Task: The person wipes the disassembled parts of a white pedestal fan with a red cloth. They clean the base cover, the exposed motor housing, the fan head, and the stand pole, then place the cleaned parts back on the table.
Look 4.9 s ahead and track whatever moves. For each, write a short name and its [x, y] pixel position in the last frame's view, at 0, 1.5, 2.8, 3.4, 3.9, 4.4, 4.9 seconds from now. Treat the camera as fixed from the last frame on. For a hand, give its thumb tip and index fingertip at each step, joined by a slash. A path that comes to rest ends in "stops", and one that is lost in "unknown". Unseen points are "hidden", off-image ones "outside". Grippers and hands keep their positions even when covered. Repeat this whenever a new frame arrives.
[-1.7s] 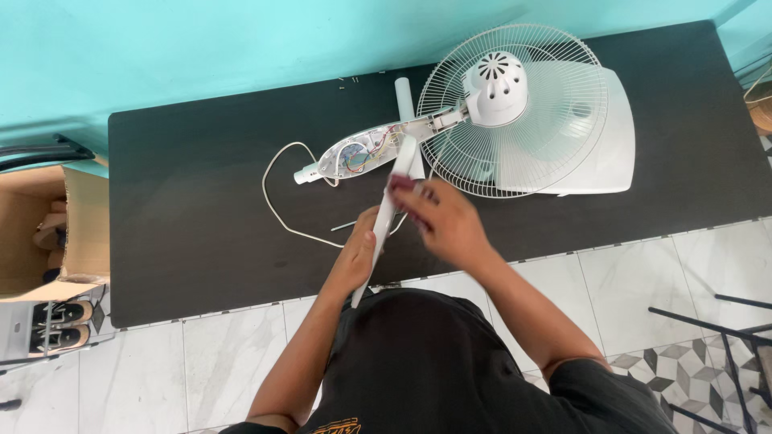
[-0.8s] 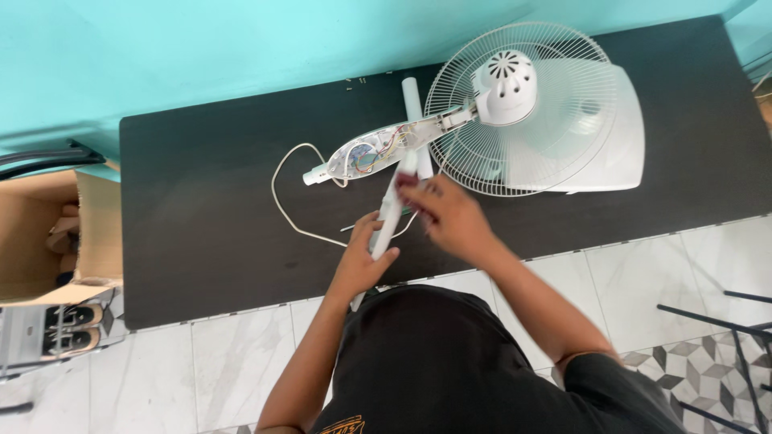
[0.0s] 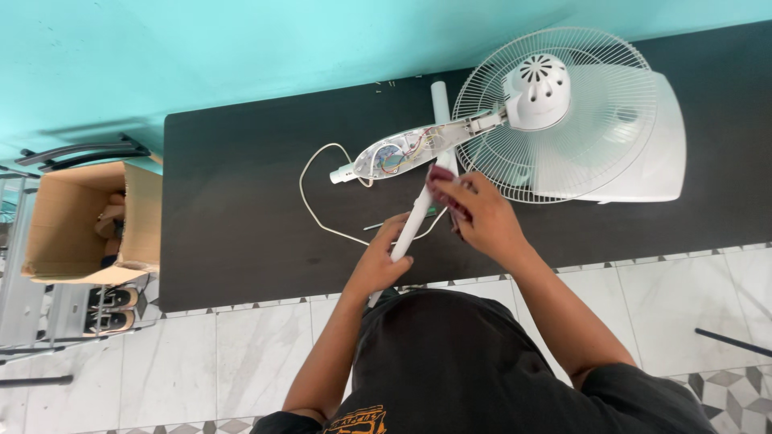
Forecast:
white oblong plastic cover: [415, 219] [416, 205] [405, 192] [416, 203] [414, 227] [412, 233] [404, 232]
dark red cloth: [443, 184] [416, 222] [419, 206] [426, 202] [444, 194] [481, 164] [441, 206]
left hand: [408, 259]/[412, 223] [402, 257]/[409, 218] [399, 253]/[400, 214] [400, 257]/[408, 223] [399, 244]/[414, 219] [383, 242]/[423, 226] [381, 247]/[406, 216]
right hand: [454, 214]/[436, 185] [431, 245]/[410, 225] [436, 234]/[413, 214] [442, 227]/[423, 206] [453, 211]/[438, 192] [485, 176]/[473, 148] [462, 234]/[436, 214]

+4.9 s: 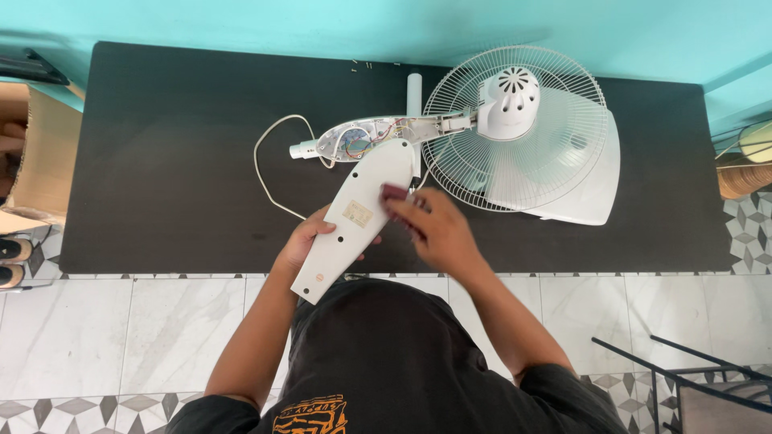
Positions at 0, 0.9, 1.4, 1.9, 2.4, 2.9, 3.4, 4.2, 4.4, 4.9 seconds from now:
white oblong plastic cover: [357, 217] [366, 231] [347, 196] [349, 196] [356, 174] [358, 181] [349, 202] stops
dark red cloth: [398, 198] [416, 165] [327, 221] [329, 216] [353, 183] [355, 178] [369, 188] [373, 205] [394, 185] [397, 194]
left hand: [330, 227]/[362, 202] [346, 249]/[365, 219] [303, 187]/[342, 191] [308, 181]/[350, 195] [357, 217]/[349, 183] [365, 243]/[343, 188] [339, 206]/[350, 188] [322, 207]/[347, 208] [323, 207]/[349, 206] [328, 211]/[342, 191]
right hand: [413, 229]/[392, 205] [428, 194]/[410, 166] [344, 251]/[321, 230] [341, 244]/[321, 220] [365, 213]/[347, 189] [365, 211]/[348, 188] [380, 222]/[362, 192] [380, 233]/[367, 207] [396, 211]/[389, 181] [399, 210]/[395, 185]

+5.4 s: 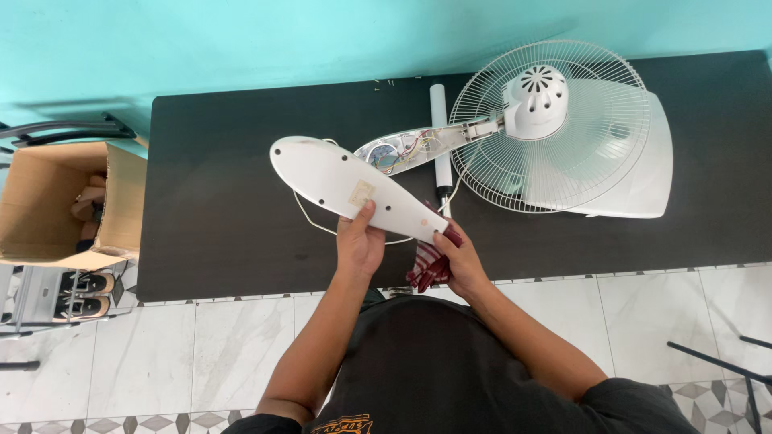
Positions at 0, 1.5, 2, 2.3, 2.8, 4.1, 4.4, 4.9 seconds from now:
white oblong plastic cover: [357, 193] [399, 239] [371, 245] [336, 234] [223, 225] [173, 204] stops
dark red cloth: [431, 263] [463, 176] [417, 192] [395, 198] [333, 256] [384, 255] [456, 268] [490, 253]
left hand: [370, 204]/[367, 188] [360, 248]/[407, 240] [370, 289]/[381, 241] [352, 287]/[339, 244] [264, 263]/[232, 237] [340, 244]/[336, 230] [394, 254]/[392, 241] [403, 209]/[396, 204]
right hand: [438, 231]/[434, 214] [460, 198]/[456, 167] [422, 213]/[409, 191] [391, 210]/[384, 188] [336, 265]/[325, 246] [379, 263]/[380, 241] [451, 267]/[457, 248] [487, 259]/[493, 241]

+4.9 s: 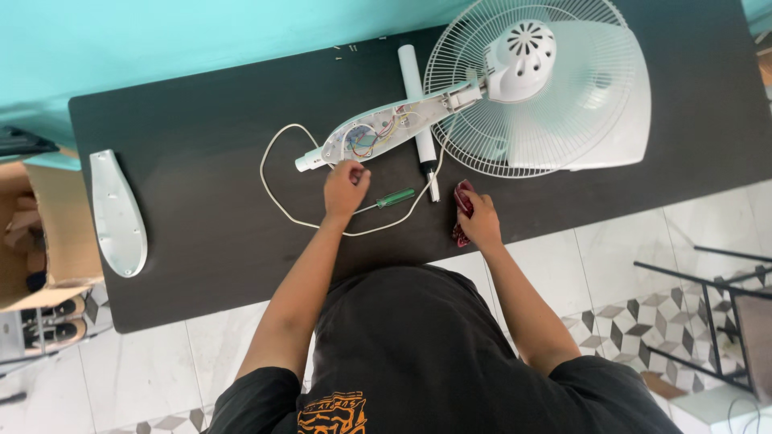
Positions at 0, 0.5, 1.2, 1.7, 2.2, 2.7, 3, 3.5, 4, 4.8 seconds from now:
dark red cloth: [463, 205] [461, 203] [435, 119] [332, 153] [326, 190] [322, 192] [337, 196] [367, 183] [384, 182] [354, 194]
white fan head with grille and open neck housing: [491, 88] [499, 84] [494, 88] [505, 74] [505, 84] [503, 80] [498, 79] [503, 82] stops
left hand: [368, 173]/[360, 169] [325, 173]/[310, 143] [338, 191]/[326, 173] [332, 195]/[324, 179] [330, 195]/[325, 182] [323, 194]/[323, 181] [328, 196]/[324, 182] [327, 200]/[324, 183] [331, 196]/[323, 183] [332, 195]/[324, 182]
right hand: [460, 211]/[464, 192] [458, 212]/[461, 190] [434, 131]/[435, 104] [337, 176]/[333, 166] [334, 199]/[324, 183] [333, 204]/[318, 190] [347, 209]/[328, 187] [371, 203]/[360, 180] [380, 181]/[379, 161] [347, 179]/[350, 167]

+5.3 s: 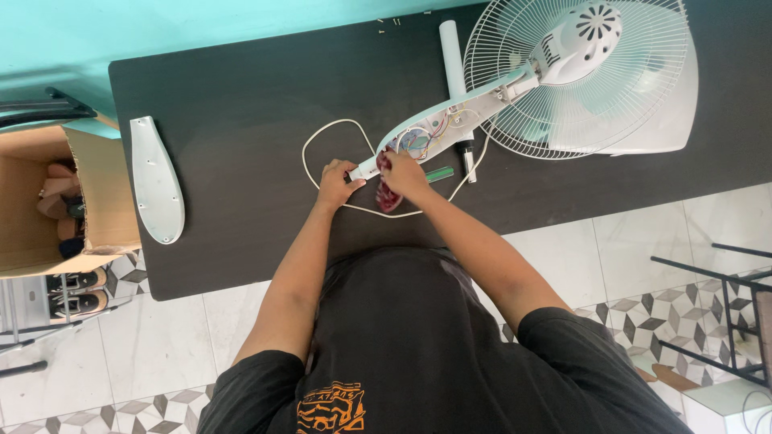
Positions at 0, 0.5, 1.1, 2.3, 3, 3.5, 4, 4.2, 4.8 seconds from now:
dark red cloth: [387, 184] [383, 175] [381, 179] [396, 158] [395, 162] [412, 145] [409, 162] stops
right hand: [378, 167]/[381, 150] [383, 163]/[383, 155] [373, 169]/[381, 149] [393, 161]/[389, 139] [393, 153]/[389, 142] [419, 158]/[403, 135] [411, 153]/[403, 132] [415, 152]/[404, 131] [406, 147]/[398, 133]

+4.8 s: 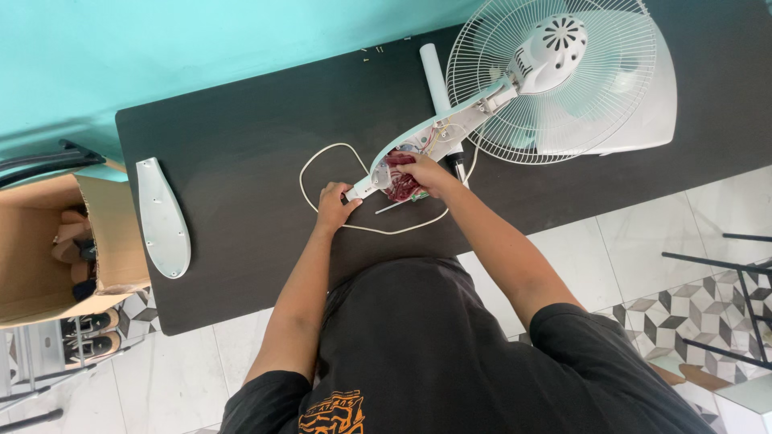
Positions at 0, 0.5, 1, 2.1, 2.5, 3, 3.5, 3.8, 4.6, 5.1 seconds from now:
dark red cloth: [402, 176] [422, 167] [406, 165] [423, 169] [424, 158] [423, 157] [421, 159] [420, 145] [420, 199] [384, 185]
right hand: [394, 167]/[386, 155] [422, 162]/[411, 141] [402, 160]/[403, 139] [418, 158]/[412, 136] [425, 154]/[420, 132] [420, 151]/[420, 128] [418, 148]/[418, 131] [418, 137]/[413, 134] [413, 191]/[400, 174] [387, 195]/[379, 182]

